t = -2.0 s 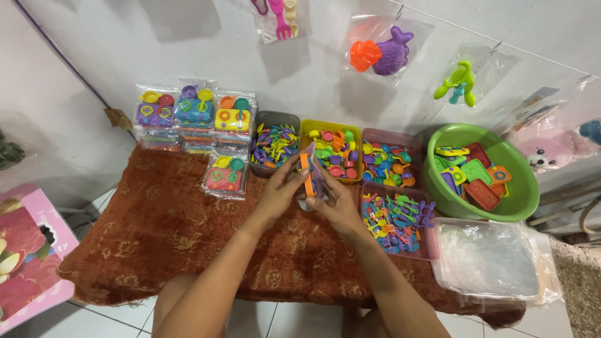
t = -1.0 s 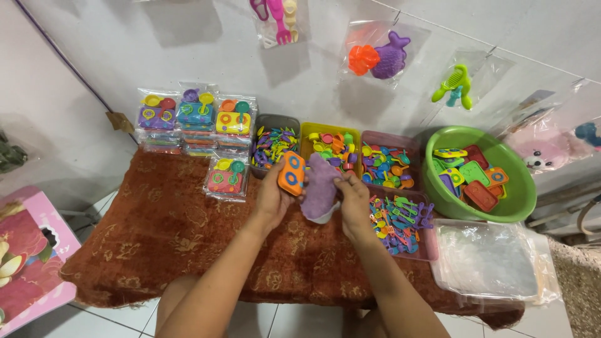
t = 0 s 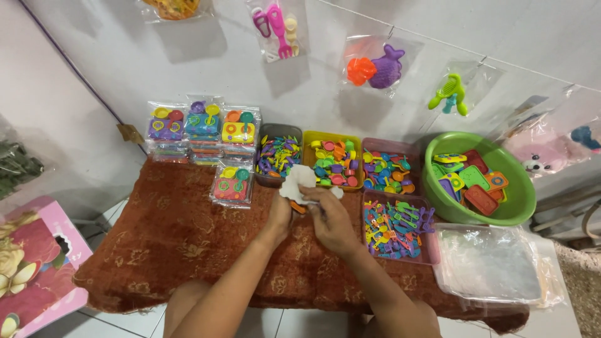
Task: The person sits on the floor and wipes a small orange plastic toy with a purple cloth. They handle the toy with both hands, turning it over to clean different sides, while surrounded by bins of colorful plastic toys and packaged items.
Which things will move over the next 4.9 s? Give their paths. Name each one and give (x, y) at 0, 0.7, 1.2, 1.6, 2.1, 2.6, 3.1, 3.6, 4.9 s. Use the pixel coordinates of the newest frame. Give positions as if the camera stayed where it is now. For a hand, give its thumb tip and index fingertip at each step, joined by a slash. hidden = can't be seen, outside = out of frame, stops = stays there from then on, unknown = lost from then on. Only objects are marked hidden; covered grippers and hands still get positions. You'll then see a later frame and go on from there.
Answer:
small orange toy stove: (297, 204) hidden hidden (281, 191) (295, 207) (299, 203) (305, 201) (315, 188) (300, 193)
purple and white cloth: (302, 185) (305, 196) (299, 192) (293, 193) (300, 189) (306, 189) (310, 199) (329, 206) (311, 186)
left hand: (298, 181)/(308, 188) (300, 173)/(310, 178) (297, 169)/(305, 175) (279, 173)/(295, 177) (280, 164)/(306, 181) (288, 166)/(313, 175) (303, 176)/(314, 180) (321, 196)/(319, 167) (297, 169)/(309, 174)
right hand: (308, 203)/(300, 198) (298, 214)/(300, 188) (294, 227)/(296, 186) (300, 215)/(287, 203) (302, 206)/(292, 189) (309, 201)/(298, 185) (318, 198)/(307, 181) (333, 187)/(321, 177) (314, 199)/(304, 187)

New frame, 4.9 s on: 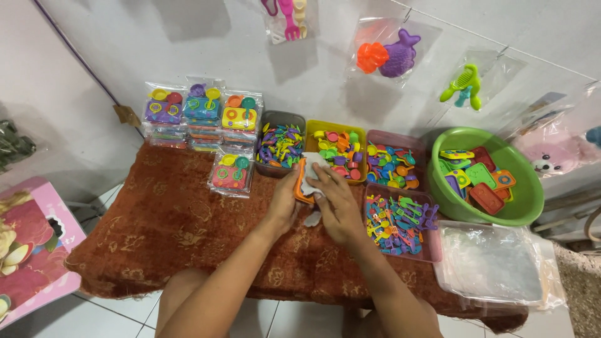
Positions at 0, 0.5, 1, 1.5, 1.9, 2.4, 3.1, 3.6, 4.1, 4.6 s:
small orange toy stove: (301, 185) (304, 171) (297, 178) (303, 178) (317, 189) (320, 195) (311, 193) (297, 186) (292, 179) (308, 183)
purple and white cloth: (314, 178) (308, 191) (308, 202) (316, 205) (326, 193) (324, 186) (316, 188) (307, 183) (304, 183) (318, 188)
left hand: (299, 160)/(311, 166) (305, 163)/(321, 174) (293, 162)/(306, 167) (298, 166)/(313, 166) (317, 180)/(318, 160) (317, 177)/(324, 169) (304, 170)/(318, 180) (293, 165)/(304, 164) (295, 162)/(303, 164) (323, 189)/(301, 167)
right hand: (316, 192)/(306, 179) (310, 197)/(301, 180) (311, 193)/(303, 178) (329, 187)/(316, 185) (334, 177)/(327, 165) (329, 186)/(321, 173) (321, 188)/(312, 172) (311, 195)/(303, 181) (304, 201)/(295, 187) (321, 191)/(319, 181)

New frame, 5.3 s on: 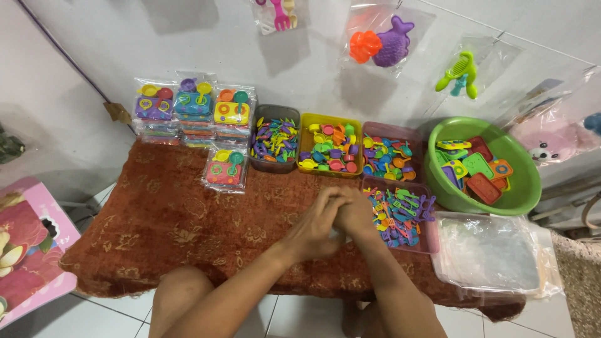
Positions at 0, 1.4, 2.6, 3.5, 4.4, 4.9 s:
purple and white cloth: (336, 235) hidden (328, 187) (328, 189) (302, 169) (307, 189)
left hand: (346, 231)/(352, 205) (335, 232)/(353, 196) (346, 221)/(348, 215) (344, 222)/(345, 223) (285, 161)/(290, 158) (287, 160)/(289, 152)
right hand: (331, 204)/(336, 209) (339, 204)/(341, 210) (335, 200)/(340, 204) (339, 198)/(341, 204) (298, 200)/(292, 178) (315, 190)/(307, 173)

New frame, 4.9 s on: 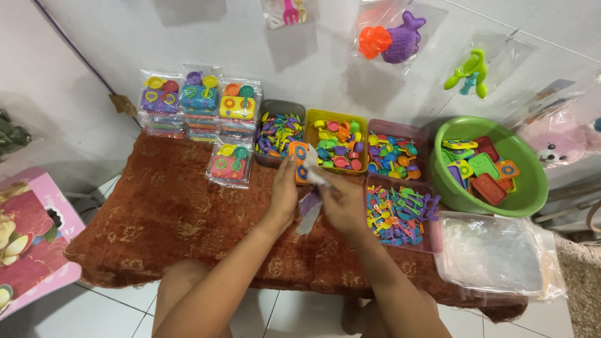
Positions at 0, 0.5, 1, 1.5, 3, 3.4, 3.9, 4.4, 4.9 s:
small orange toy stove: (300, 163) (316, 171) (313, 171) (329, 173) hidden (314, 188) (304, 183) (309, 189) (298, 176)
purple and white cloth: (313, 186) (328, 169) (327, 180) (335, 179) (309, 179) (318, 174) (308, 164) (309, 169) (307, 178)
left hand: (293, 156)/(295, 148) (328, 185)/(317, 151) (317, 184)/(313, 150) (337, 193)/(327, 156) (300, 158)/(298, 152) (309, 164)/(324, 170) (291, 159)/(308, 162) (300, 166)/(316, 175) (282, 155)/(302, 161)
right hand: (321, 187)/(313, 170) (339, 167)/(331, 169) (333, 171)/(325, 158) (342, 168)/(331, 175) (313, 183)/(305, 165) (319, 175)/(312, 159) (312, 181)/(304, 166) (314, 179)/(306, 163) (313, 185)/(303, 174)

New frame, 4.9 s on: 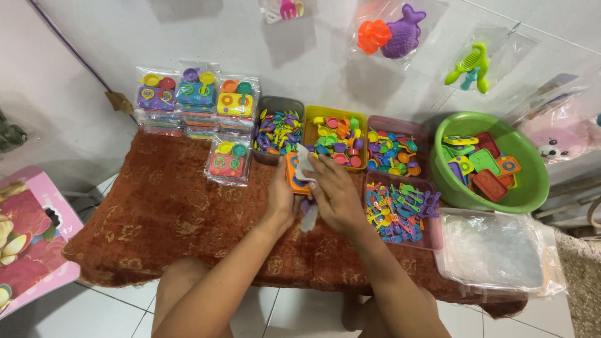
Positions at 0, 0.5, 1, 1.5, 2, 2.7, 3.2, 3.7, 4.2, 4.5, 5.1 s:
small orange toy stove: (297, 174) (288, 169) (300, 175) (307, 189) (310, 183) (307, 168) (327, 174) (320, 177) (308, 170) (299, 169) (272, 230)
purple and white cloth: (306, 176) (300, 173) (308, 185) (306, 166) (315, 176) (325, 193) (330, 188) (326, 185) (317, 186) (315, 201) (282, 249)
left hand: (281, 153)/(301, 158) (286, 158)/(298, 155) (287, 162)/(302, 157) (297, 167)/(313, 163) (302, 159)/(319, 168) (323, 177)/(309, 151) (335, 190)/(323, 159) (315, 166)/(310, 149) (296, 161)/(296, 145) (281, 162)/(283, 148) (260, 223)/(261, 223)
right hand: (312, 183)/(302, 172) (296, 193)/(289, 180) (308, 180)/(301, 167) (311, 179)/(302, 163) (319, 174)/(313, 159) (332, 177)/(321, 165) (337, 163)/(330, 180) (328, 168)/(315, 165) (325, 174)/(315, 164) (328, 189)/(318, 173) (291, 264)/(283, 245)

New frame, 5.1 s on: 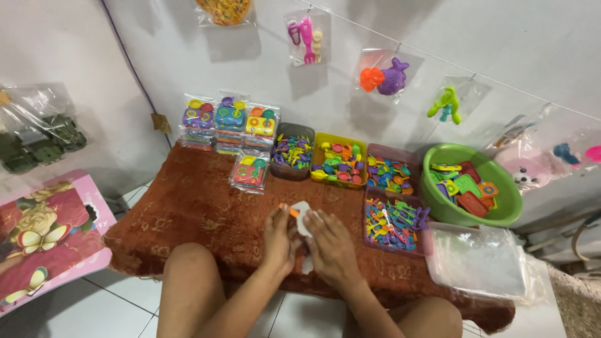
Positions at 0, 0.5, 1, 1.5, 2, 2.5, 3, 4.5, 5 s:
small orange toy stove: (293, 215) (287, 248) (281, 240) (287, 257) (287, 266) (283, 268) (296, 288) (294, 281) (291, 274)
purple and white cloth: (303, 223) (296, 250) (288, 245) (294, 266) (295, 264) (295, 264) (302, 266) (302, 274) (311, 293)
left hand: (285, 207)/(285, 209) (286, 244)/(295, 243) (275, 236)/(279, 228) (279, 239)/(290, 235) (281, 247)/(293, 242) (273, 241)/(289, 250) (290, 261)/(304, 267) (292, 283)/(297, 273) (282, 276)/(289, 265)
right hand: (309, 237)/(305, 219) (300, 265)/(295, 247) (297, 264)/(290, 246) (302, 277)/(294, 260) (296, 285)/(286, 269) (300, 288)/(289, 271) (305, 277)/(299, 257) (303, 294)/(301, 280) (324, 291)/(314, 285)

